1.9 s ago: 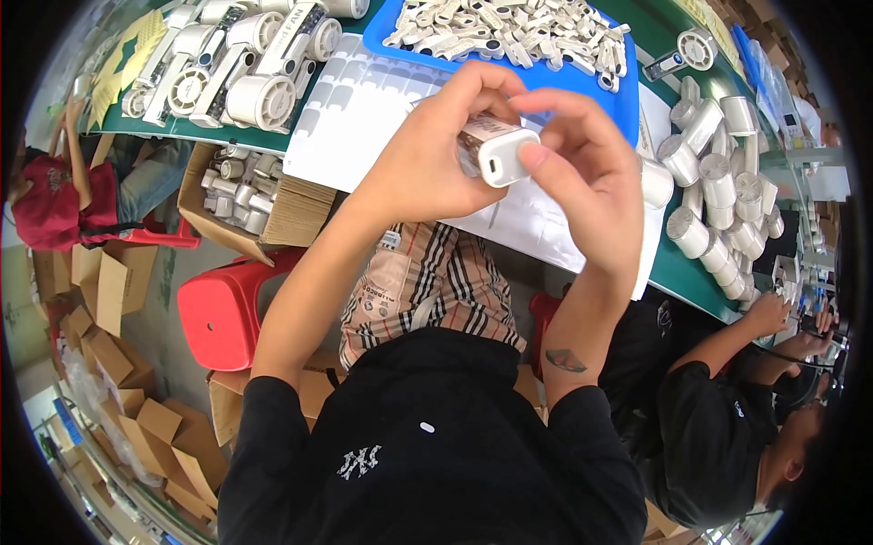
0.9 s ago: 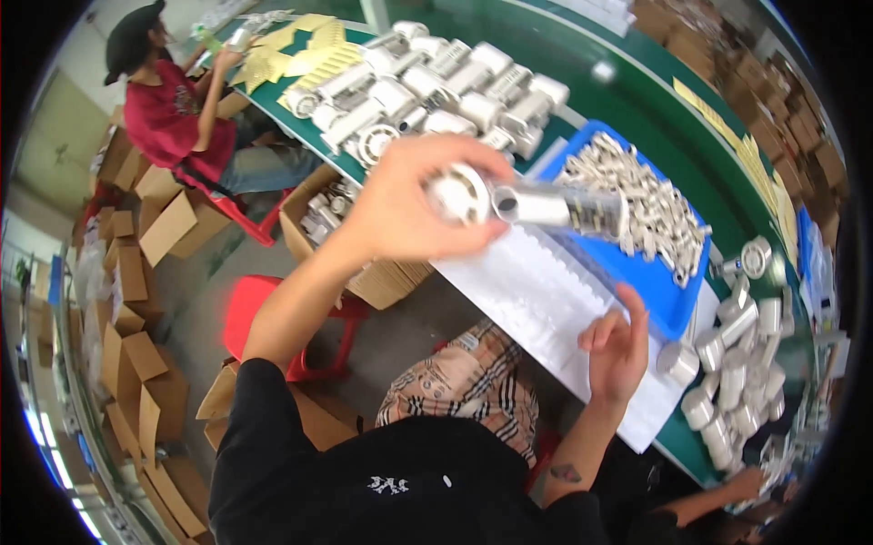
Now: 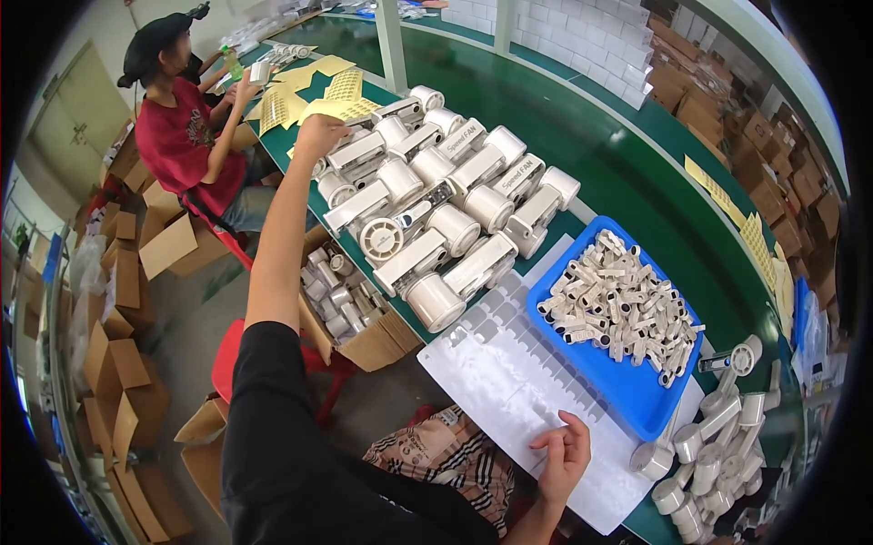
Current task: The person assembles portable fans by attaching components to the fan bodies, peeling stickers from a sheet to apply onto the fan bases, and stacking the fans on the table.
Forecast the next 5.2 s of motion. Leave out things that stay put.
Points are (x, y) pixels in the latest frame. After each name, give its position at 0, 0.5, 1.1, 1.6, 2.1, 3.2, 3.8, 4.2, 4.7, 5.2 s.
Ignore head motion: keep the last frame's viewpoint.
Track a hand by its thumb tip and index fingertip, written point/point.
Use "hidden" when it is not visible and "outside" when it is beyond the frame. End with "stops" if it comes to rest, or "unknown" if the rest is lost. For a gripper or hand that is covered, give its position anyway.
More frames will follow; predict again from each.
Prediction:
white portable fan: (655, 454) (655, 454) (649, 461) (618, 505) (678, 474) outside outside (632, 494) (622, 458) (625, 462)
left hand: (349, 131)/(341, 126) (292, 100)/(298, 92) (235, 340)/(226, 275) (146, 310)/(80, 212) unknown
right hand: (555, 435)/(561, 414) (549, 438)/(551, 424) (638, 472)/(670, 445) (603, 483)/(639, 468) (695, 409)/(691, 406) (765, 399)/(765, 383) outside (627, 490)/(645, 468) (615, 450)/(632, 430) (637, 334)/(635, 324)

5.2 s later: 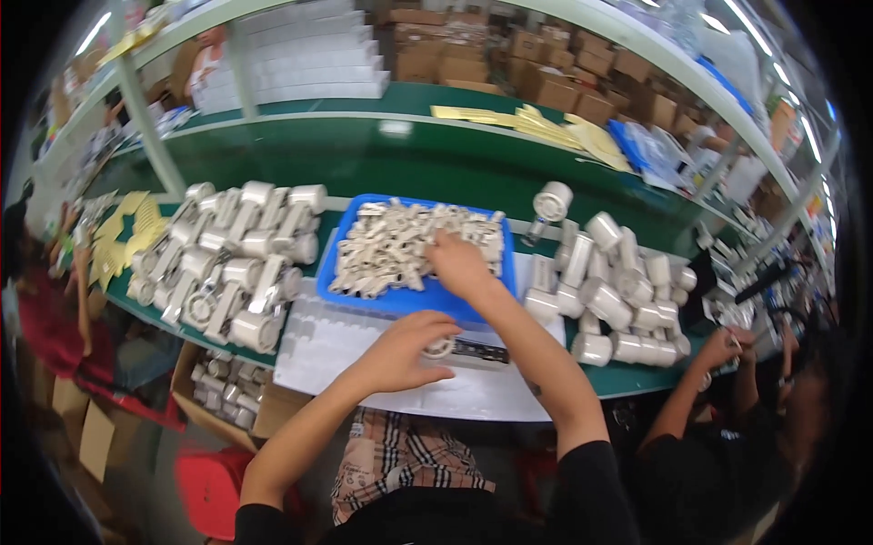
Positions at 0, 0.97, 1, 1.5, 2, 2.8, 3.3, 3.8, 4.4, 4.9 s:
white portable fan: (460, 347) (457, 344) (455, 343) (446, 344) (425, 347) (424, 356) (441, 394) (447, 391) (447, 381) (343, 317)
small white button cover plate: hidden (477, 337) (476, 339) (475, 348) (475, 346) (475, 344) hidden hidden hidden (357, 318)
left hand: (448, 374)/(458, 331) (451, 363)/(457, 335) (450, 361)/(456, 334) (450, 364)/(456, 337) (461, 365)/(459, 345) (466, 362)/(468, 342) (470, 390)/(472, 369) (473, 384)/(477, 363) (473, 378)/(478, 350) (371, 340)/(345, 293)
right hand: (440, 260)/(435, 255) (485, 342)/(483, 323) (479, 348)/(477, 326) (483, 357)/(482, 342) (485, 355)/(478, 341) (490, 347)/(481, 331) (488, 386)/(483, 348) (493, 387)/(486, 350) (490, 381)/(484, 344) (473, 388)/(472, 345)

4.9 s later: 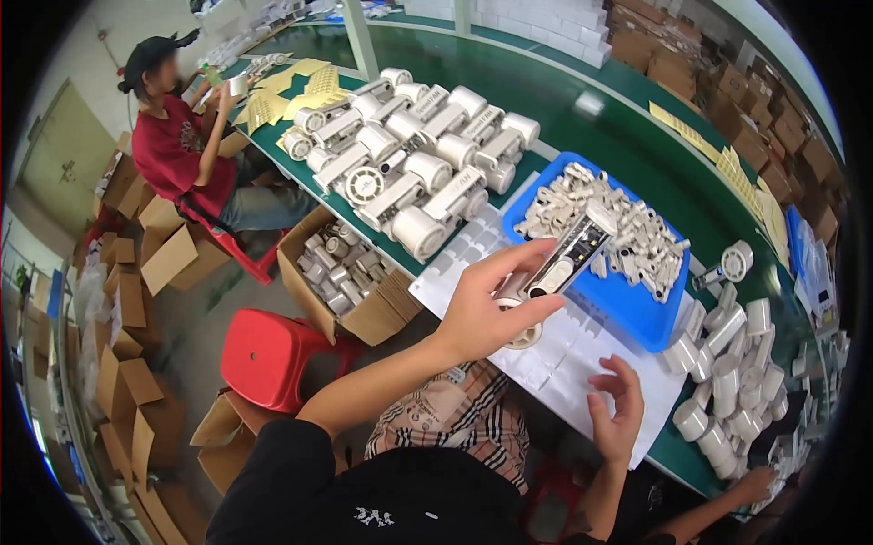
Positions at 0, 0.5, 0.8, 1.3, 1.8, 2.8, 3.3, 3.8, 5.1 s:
white portable fan: (552, 272) (293, 155) (309, 149) (304, 75) (293, 59) (378, 314) (371, 331) (371, 343) (546, 358)
small white button cover plate: (551, 278) (416, 162) (358, 120) (300, 82) hidden hidden hidden hidden hidden
left hand: (555, 307)/(550, 246) (273, 166)/(295, 126) (337, 188)/(293, 130) (316, 86)/(298, 74) (307, 66)/(290, 57) (399, 329)/(393, 292) (384, 337)/(379, 305) (377, 345)/(375, 314) (565, 381)/(566, 350)
right hand: (593, 398)/(615, 357) (550, 387)/(553, 363) (547, 375)/(549, 353) (550, 377)/(553, 355) (538, 373)/(545, 348) (446, 270)/(456, 260) (441, 267)/(445, 258) (429, 261)/(433, 257) (562, 378)/(596, 362)

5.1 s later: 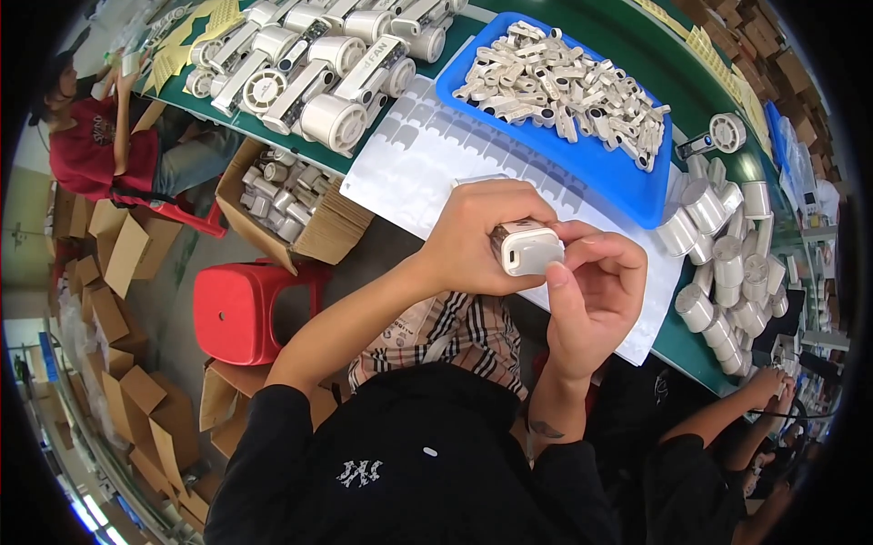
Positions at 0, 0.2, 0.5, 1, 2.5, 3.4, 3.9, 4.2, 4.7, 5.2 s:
white portable fan: (521, 244) (523, 246) (524, 246) (525, 245) (518, 235) (538, 245) (535, 241) stops
gray fan base sticker: (537, 252) (538, 252) (539, 253) (539, 252) (532, 241) (549, 258) (581, 261) (554, 251) stops
left hand: (550, 272)/(545, 231) (550, 270)/(547, 232) (552, 272)/(549, 232) (552, 273)/(549, 231) (529, 267)/(532, 221) (553, 263)/(552, 230) (539, 256)/(553, 226) (547, 264)/(555, 224) stops

